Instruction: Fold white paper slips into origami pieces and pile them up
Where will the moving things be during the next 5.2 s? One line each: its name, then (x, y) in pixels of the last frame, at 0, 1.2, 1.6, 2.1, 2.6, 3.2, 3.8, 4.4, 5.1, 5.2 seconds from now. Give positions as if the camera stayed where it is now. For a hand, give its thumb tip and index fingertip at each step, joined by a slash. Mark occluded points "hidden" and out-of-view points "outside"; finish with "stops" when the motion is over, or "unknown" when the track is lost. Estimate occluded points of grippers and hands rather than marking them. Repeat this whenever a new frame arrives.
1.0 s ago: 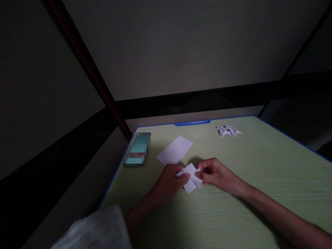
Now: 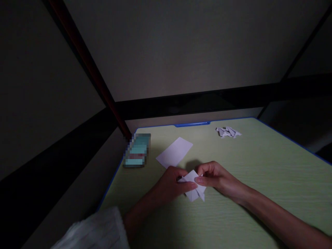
white folded origami piece: (193, 186) (193, 176) (191, 170) (193, 173) (193, 177) (194, 178) (191, 169) (191, 175) stops
left hand: (197, 185)/(191, 192) (193, 172)/(189, 179) (188, 165)/(185, 173) (191, 171)/(186, 178) (190, 169)/(182, 180) (197, 175)/(191, 182) (192, 170)/(191, 174) (178, 175)/(194, 173) (178, 182)/(193, 186) (177, 181)/(192, 186)
right hand: (194, 179)/(201, 184) (193, 171)/(203, 178) (191, 174)/(198, 180) (192, 169)/(198, 177) (192, 174)/(198, 182) (194, 182)/(190, 184) (195, 169)/(202, 176) (198, 181)/(196, 186) (195, 184)/(193, 189) (195, 184)/(194, 190)

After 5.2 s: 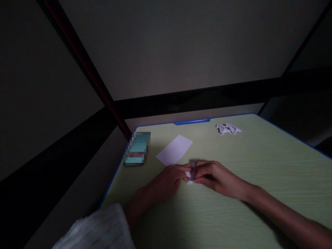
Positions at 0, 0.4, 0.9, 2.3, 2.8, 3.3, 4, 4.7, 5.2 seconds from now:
left hand: (178, 179)/(192, 183) (179, 179)/(192, 186) (178, 179)/(191, 187) (181, 180)/(198, 183) (180, 181)/(196, 183) (181, 180)/(198, 181) (190, 183)/(198, 183) (183, 181)/(196, 184) (185, 181)/(196, 185)
right hand: (195, 181)/(194, 186) (193, 177)/(194, 182) (194, 175)/(196, 180) (197, 177)/(197, 181) (200, 178)/(201, 181) (203, 177)/(200, 182) (198, 181)/(201, 182) stops

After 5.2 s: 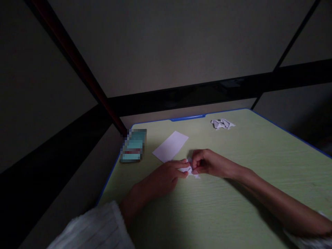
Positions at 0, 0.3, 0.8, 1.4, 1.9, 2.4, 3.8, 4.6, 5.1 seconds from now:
left hand: (180, 175)/(192, 179) (183, 175)/(190, 179) (183, 176)/(189, 182) (178, 176)/(189, 180) (175, 176)/(187, 180) (179, 176)/(185, 180) (177, 177)/(185, 182) (176, 177)/(186, 181) (176, 177)/(190, 176)
right hand: (193, 174)/(196, 174) (192, 172)/(195, 174) (192, 172)/(194, 172) (190, 167)/(195, 169) (191, 166)/(196, 169) (191, 167)/(195, 169) (187, 171)/(195, 170) (194, 174)/(195, 173) (195, 175)/(195, 173)

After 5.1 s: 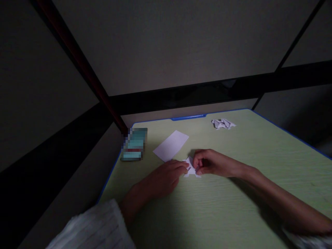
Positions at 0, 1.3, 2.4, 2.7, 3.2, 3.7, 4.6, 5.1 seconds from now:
white folded origami piece: (190, 167) (185, 161) (188, 163) stops
left hand: (177, 176)/(191, 175) (179, 165)/(179, 162) (182, 164)/(186, 168) (183, 165)/(188, 169) (185, 166)/(187, 170) (184, 166)/(187, 169) (184, 168)/(188, 167) (185, 169)/(187, 172)
right hand: (195, 173)/(196, 172) (198, 202)/(183, 168) (198, 193)/(185, 173) (198, 193)/(186, 173) (197, 192)/(185, 173) (197, 190)/(186, 173) (201, 193)/(188, 172) (201, 192)/(188, 172)

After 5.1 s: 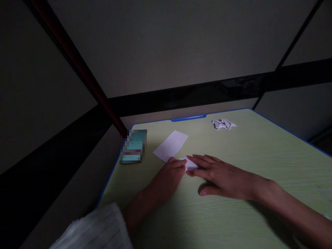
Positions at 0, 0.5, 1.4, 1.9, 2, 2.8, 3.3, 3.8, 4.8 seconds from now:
left hand: (185, 172)/(188, 174) (184, 174)/(187, 172) (180, 178)/(188, 169) (180, 178)/(188, 173) (179, 178)/(187, 175) (189, 188)/(194, 173) (191, 188)/(193, 174) (194, 190)/(193, 174) (193, 187)/(192, 174)
right hand: (201, 195)/(188, 175) (201, 195)/(188, 175) (202, 197)/(187, 175) (201, 195)/(188, 175) (201, 194)/(188, 175) (194, 165)/(196, 169) (193, 163)/(196, 160) (195, 161)/(197, 162) (198, 165)/(198, 172)

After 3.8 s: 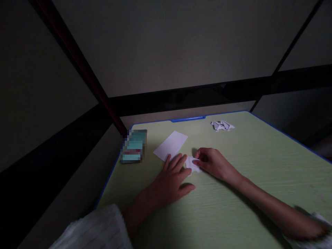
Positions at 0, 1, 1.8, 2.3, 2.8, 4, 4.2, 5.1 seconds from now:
left hand: (194, 189)/(192, 174) (193, 186)/(192, 174) (192, 186)/(192, 174) (191, 186)/(193, 174) (192, 186)/(193, 173) (193, 186)/(195, 175) (193, 186)/(198, 169) (192, 185)/(199, 170)
right hand: (194, 161)/(196, 162) (197, 165)/(198, 172) (195, 167)/(194, 171) (198, 167)/(194, 170) (196, 169)/(195, 171) (204, 168)/(202, 175) (205, 167)/(204, 176) (200, 162)/(190, 162)

